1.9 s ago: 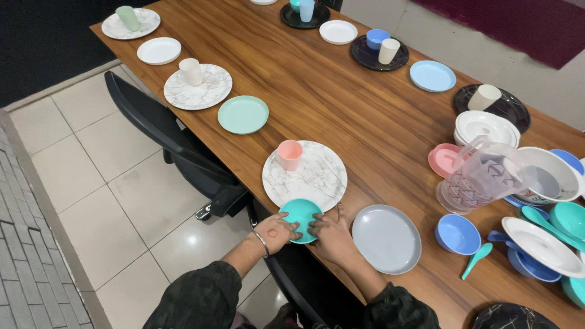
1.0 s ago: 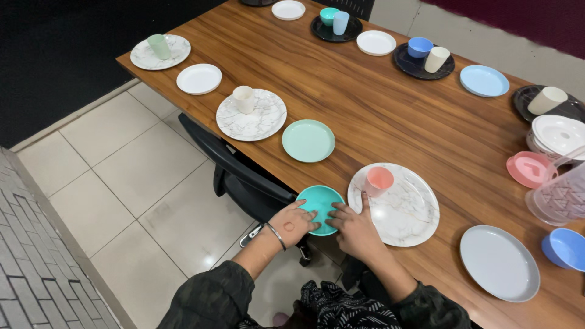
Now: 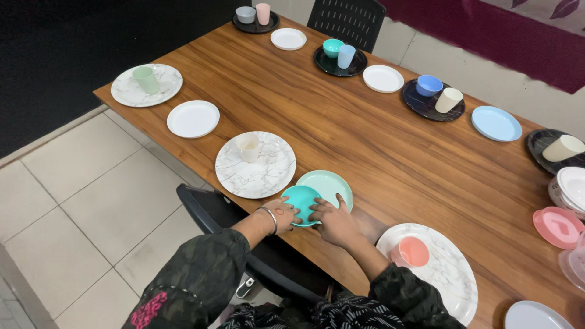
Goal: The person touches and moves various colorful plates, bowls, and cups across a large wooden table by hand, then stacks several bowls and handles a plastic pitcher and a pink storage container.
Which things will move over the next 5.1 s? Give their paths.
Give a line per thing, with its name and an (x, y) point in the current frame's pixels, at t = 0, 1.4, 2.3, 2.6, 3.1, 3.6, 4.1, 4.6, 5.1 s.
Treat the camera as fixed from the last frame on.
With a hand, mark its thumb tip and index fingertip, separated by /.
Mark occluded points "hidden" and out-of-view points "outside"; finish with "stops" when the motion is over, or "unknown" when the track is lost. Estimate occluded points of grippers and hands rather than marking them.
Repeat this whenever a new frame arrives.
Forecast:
teal bowl: (301, 205) (282, 156) (273, 149) stops
left hand: (291, 230)/(301, 222) (288, 187)/(288, 179) (361, 206)/(365, 181) (378, 228)/(383, 201) (393, 274)/(407, 244) outside/(514, 328) outside outside outside
right hand: (320, 228)/(311, 222) (295, 190)/(293, 168) (358, 213)/(368, 182) (379, 238)/(389, 206) (389, 279)/(412, 250) outside outside outside outside

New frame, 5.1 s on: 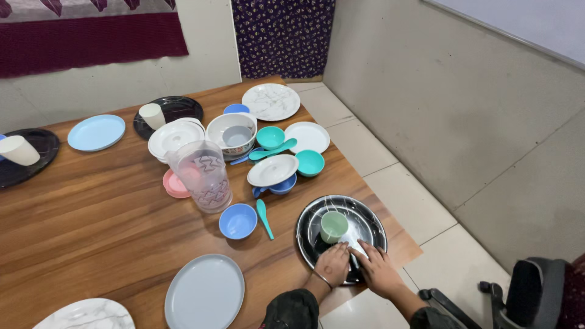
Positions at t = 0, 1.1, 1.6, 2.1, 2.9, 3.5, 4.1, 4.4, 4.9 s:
teal bowl: (310, 164) (310, 164) (317, 175) (324, 174) (268, 221) (262, 258) stops
left hand: (347, 263)/(347, 246) (353, 199)/(331, 187) (320, 194)/(308, 189) (330, 196)/(325, 200) (270, 242)/(268, 243) (268, 278)/(264, 277) (273, 276)/(264, 274) (269, 274)/(263, 273) (272, 283)/(267, 279)
right hand: (363, 268)/(352, 247) (328, 188)/(317, 172) (327, 197)/(315, 188) (338, 186)/(332, 185) (289, 230)/(278, 228) (280, 261)/(264, 261) (284, 270)/(270, 265) (288, 268)/(280, 265) (291, 281)/(282, 274)

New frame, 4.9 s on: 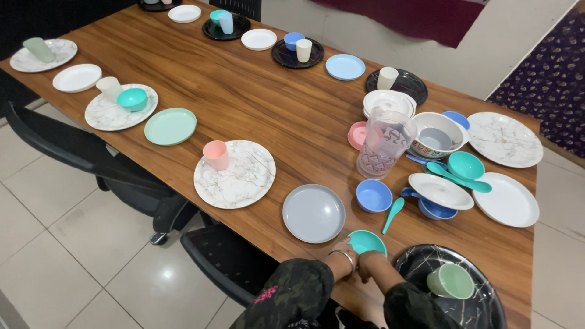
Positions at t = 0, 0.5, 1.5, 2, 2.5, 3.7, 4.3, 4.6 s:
teal bowl: (367, 246) (363, 254) (279, 182) (250, 167) (251, 162) (243, 164) stops
left hand: (352, 268)/(351, 262) (346, 272)/(345, 270) (275, 200)/(275, 199) (254, 188)/(256, 188) (257, 183)/(259, 182) (297, 217)/(302, 196) (354, 288)/(361, 257) (352, 294)/(358, 267)
right hand: (366, 284)/(365, 273) (352, 280)/(362, 270) (288, 204)/(285, 188) (261, 189)/(261, 176) (260, 192)/(266, 174) (297, 220)/(302, 194) (355, 288)/(369, 268) (355, 296)/(369, 272)

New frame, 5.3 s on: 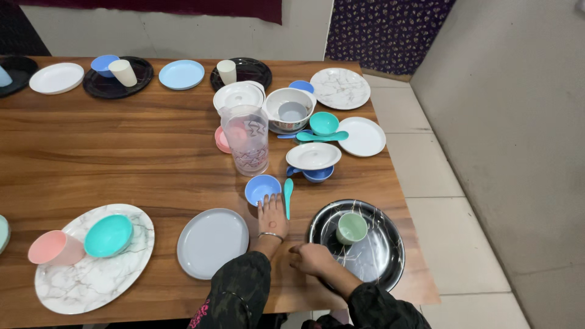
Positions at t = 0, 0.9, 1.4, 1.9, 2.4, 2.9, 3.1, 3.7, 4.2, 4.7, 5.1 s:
blue bowl: (263, 191) (313, 189) (369, 191) (360, 189) (358, 186) (346, 179) (347, 179) (356, 178) (344, 111) (338, 89) (322, 77)
left hand: (284, 216)/(278, 195) (326, 207)/(326, 195) (370, 211)/(366, 206) (366, 206)/(358, 191) (362, 203)/(354, 190) (357, 196)/(346, 188) (359, 194)/(346, 187) (374, 188)/(358, 184) (354, 131)/(346, 131) (345, 103)/(336, 102) (327, 93)/(317, 95)
right hand: (292, 264)/(291, 251) (357, 218)/(350, 204) (388, 208)/(386, 206) (375, 202)/(363, 193) (374, 202)/(359, 191) (368, 190)/(351, 182) (368, 187)/(352, 183) (371, 178)/(358, 179) (359, 114)/(348, 112) (348, 91)/(339, 91) (332, 76)/(323, 78)

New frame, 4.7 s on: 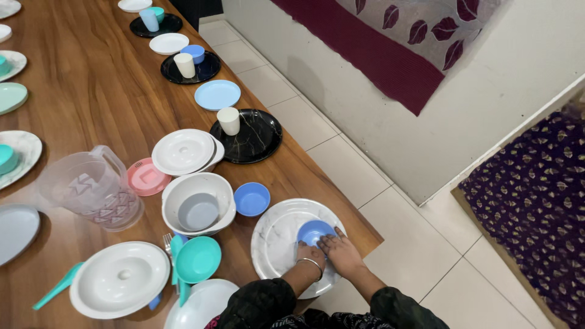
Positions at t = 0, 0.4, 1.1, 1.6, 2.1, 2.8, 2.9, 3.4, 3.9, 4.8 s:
blue bowl: (316, 236) (324, 203) (301, 176) (299, 181) (297, 162) (256, 117) (254, 117) (254, 109) stops
white marble-pattern plate: (297, 247) (297, 247) (297, 247) (297, 247) (297, 247) (297, 247) (297, 247) (297, 247) (297, 247) (299, 205)
left hand: (319, 260)/(316, 245) (324, 226)/(316, 216) (310, 204)/(297, 193) (305, 202)/(292, 199) (297, 181)/(289, 185) (262, 136)/(257, 138) (259, 137)/(253, 139) (265, 140)/(251, 125) (292, 179)/(269, 177) (337, 205)/(311, 203)
right hand: (329, 251)/(320, 239) (336, 215)/(325, 206) (314, 184)/(302, 181) (314, 186)/(299, 184) (310, 161)/(297, 166) (271, 125)/(263, 123) (270, 125)/(261, 123) (274, 129)/(258, 123) (304, 158)/(285, 156) (297, 197)/(280, 188)

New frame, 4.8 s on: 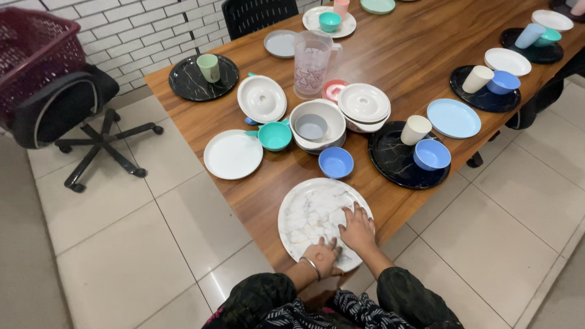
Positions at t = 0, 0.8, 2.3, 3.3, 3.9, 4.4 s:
blue bowl: (335, 163) (335, 194) (329, 210) stops
teal bowl: (275, 136) (275, 136) (277, 142) (240, 125) (196, 94) (191, 87)
left hand: (339, 276)/(337, 246) (290, 243)/(306, 222) (272, 172)/(280, 163) (232, 156)/(240, 150) (191, 119)/(197, 113) (195, 118)/(199, 112)
right hand: (339, 226)/(344, 207) (325, 225)/(333, 214) (270, 180)/(277, 171) (241, 155)/(243, 147) (202, 117)/(204, 106) (241, 120)/(252, 107)

